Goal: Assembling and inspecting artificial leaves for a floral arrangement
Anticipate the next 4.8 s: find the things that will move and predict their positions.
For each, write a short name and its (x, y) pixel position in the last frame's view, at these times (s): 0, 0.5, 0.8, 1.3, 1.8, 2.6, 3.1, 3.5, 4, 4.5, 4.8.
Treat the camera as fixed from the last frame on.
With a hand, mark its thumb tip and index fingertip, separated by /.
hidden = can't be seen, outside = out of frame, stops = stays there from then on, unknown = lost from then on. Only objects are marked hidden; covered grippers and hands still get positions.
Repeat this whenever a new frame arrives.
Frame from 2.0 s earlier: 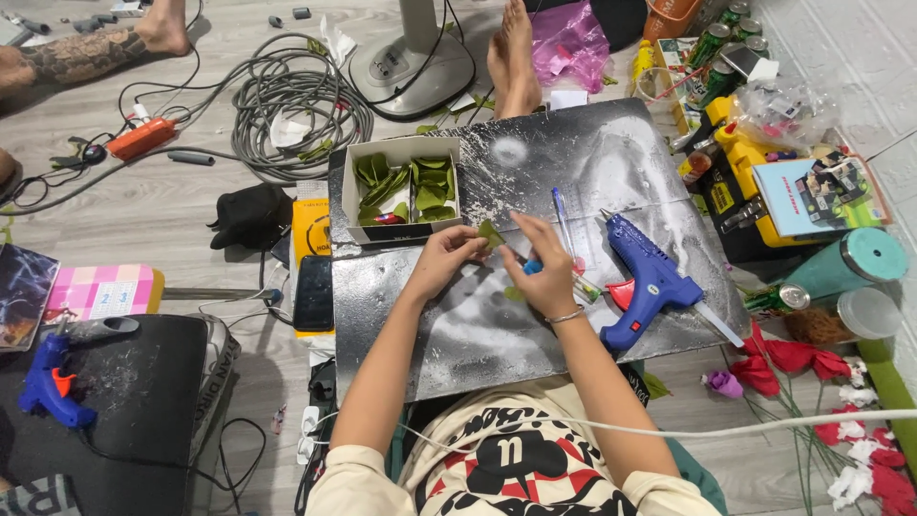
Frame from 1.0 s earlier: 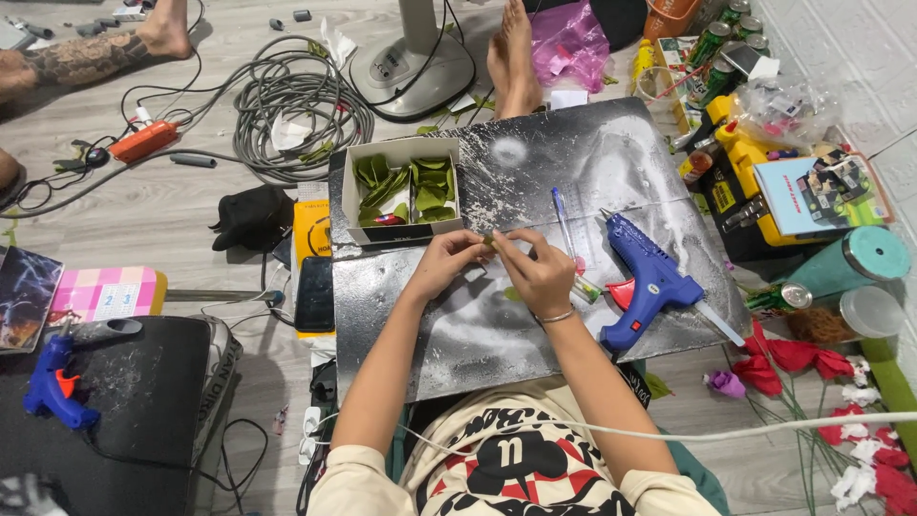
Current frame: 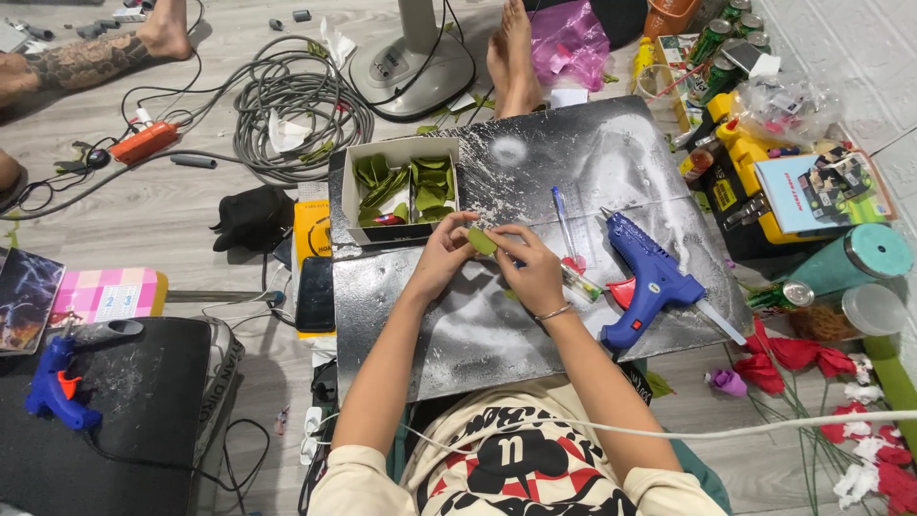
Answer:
green artificial leaf: (481, 241) (479, 228) (496, 253) (496, 243) (386, 147) hidden hidden hidden hidden hidden hidden
blue lighter: (517, 262) (548, 253) (515, 266) (523, 262) (532, 258) (522, 260) stops
left hand: (489, 244)/(480, 215) (483, 241)/(478, 226) (490, 250)/(493, 243) (492, 249)/(493, 245) (384, 162)/(378, 157) (368, 178)/(369, 176) (377, 169)/(374, 173) (396, 190)/(392, 182) (393, 184)/(390, 179) (380, 173)/(381, 178) (415, 208)/(415, 205)
right hand: (498, 249)/(485, 232) (524, 228)/(524, 209) (490, 258)/(478, 234) (510, 236)/(505, 224) (509, 234)/(508, 223) (499, 239)/(497, 230) stops

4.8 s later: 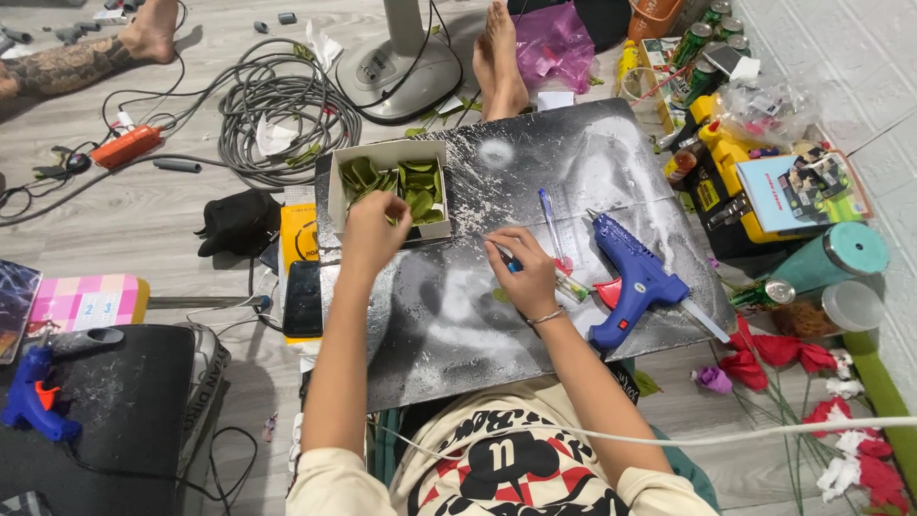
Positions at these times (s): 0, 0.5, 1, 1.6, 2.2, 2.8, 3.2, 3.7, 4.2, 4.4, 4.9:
green artificial leaf: (393, 215) (461, 230) (470, 243) (474, 249) (468, 240) (476, 248) (471, 242) (480, 253) (474, 243) stops
blue lighter: (510, 261) (517, 261) hidden hidden (509, 264) (529, 260) (543, 257) (529, 264) (514, 270) stops
left hand: (405, 212)/(404, 209) (453, 249)/(453, 246) (464, 255)/(456, 250) (482, 262)/(469, 232) (470, 254)/(457, 230) (475, 255)/(466, 234) (472, 258)/(461, 234) (481, 257)/(474, 227) (475, 257)/(473, 231) stops
right hand: (487, 245)/(487, 241) (493, 240)/(493, 233) (475, 256)/(478, 226) (473, 254)/(467, 244) (477, 255)/(480, 227) (484, 255)/(472, 243) (515, 233)/(516, 213) (479, 258)/(470, 246) (484, 252)/(485, 226) (472, 262)/(476, 228) (476, 256)/(478, 230)

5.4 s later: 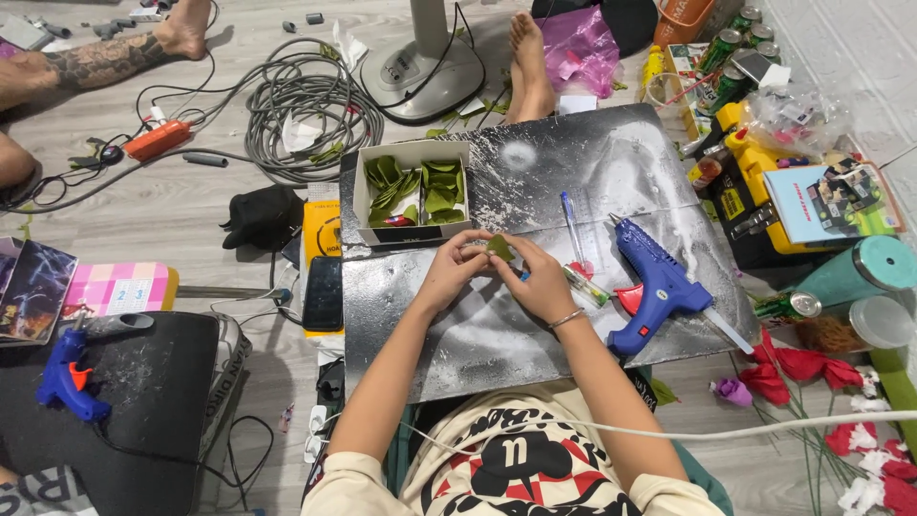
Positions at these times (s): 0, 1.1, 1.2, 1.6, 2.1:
left hand: (492, 257)/(495, 232) (460, 246)/(457, 268) (460, 245)/(456, 266) (465, 246)/(461, 268) (470, 250)/(475, 274)

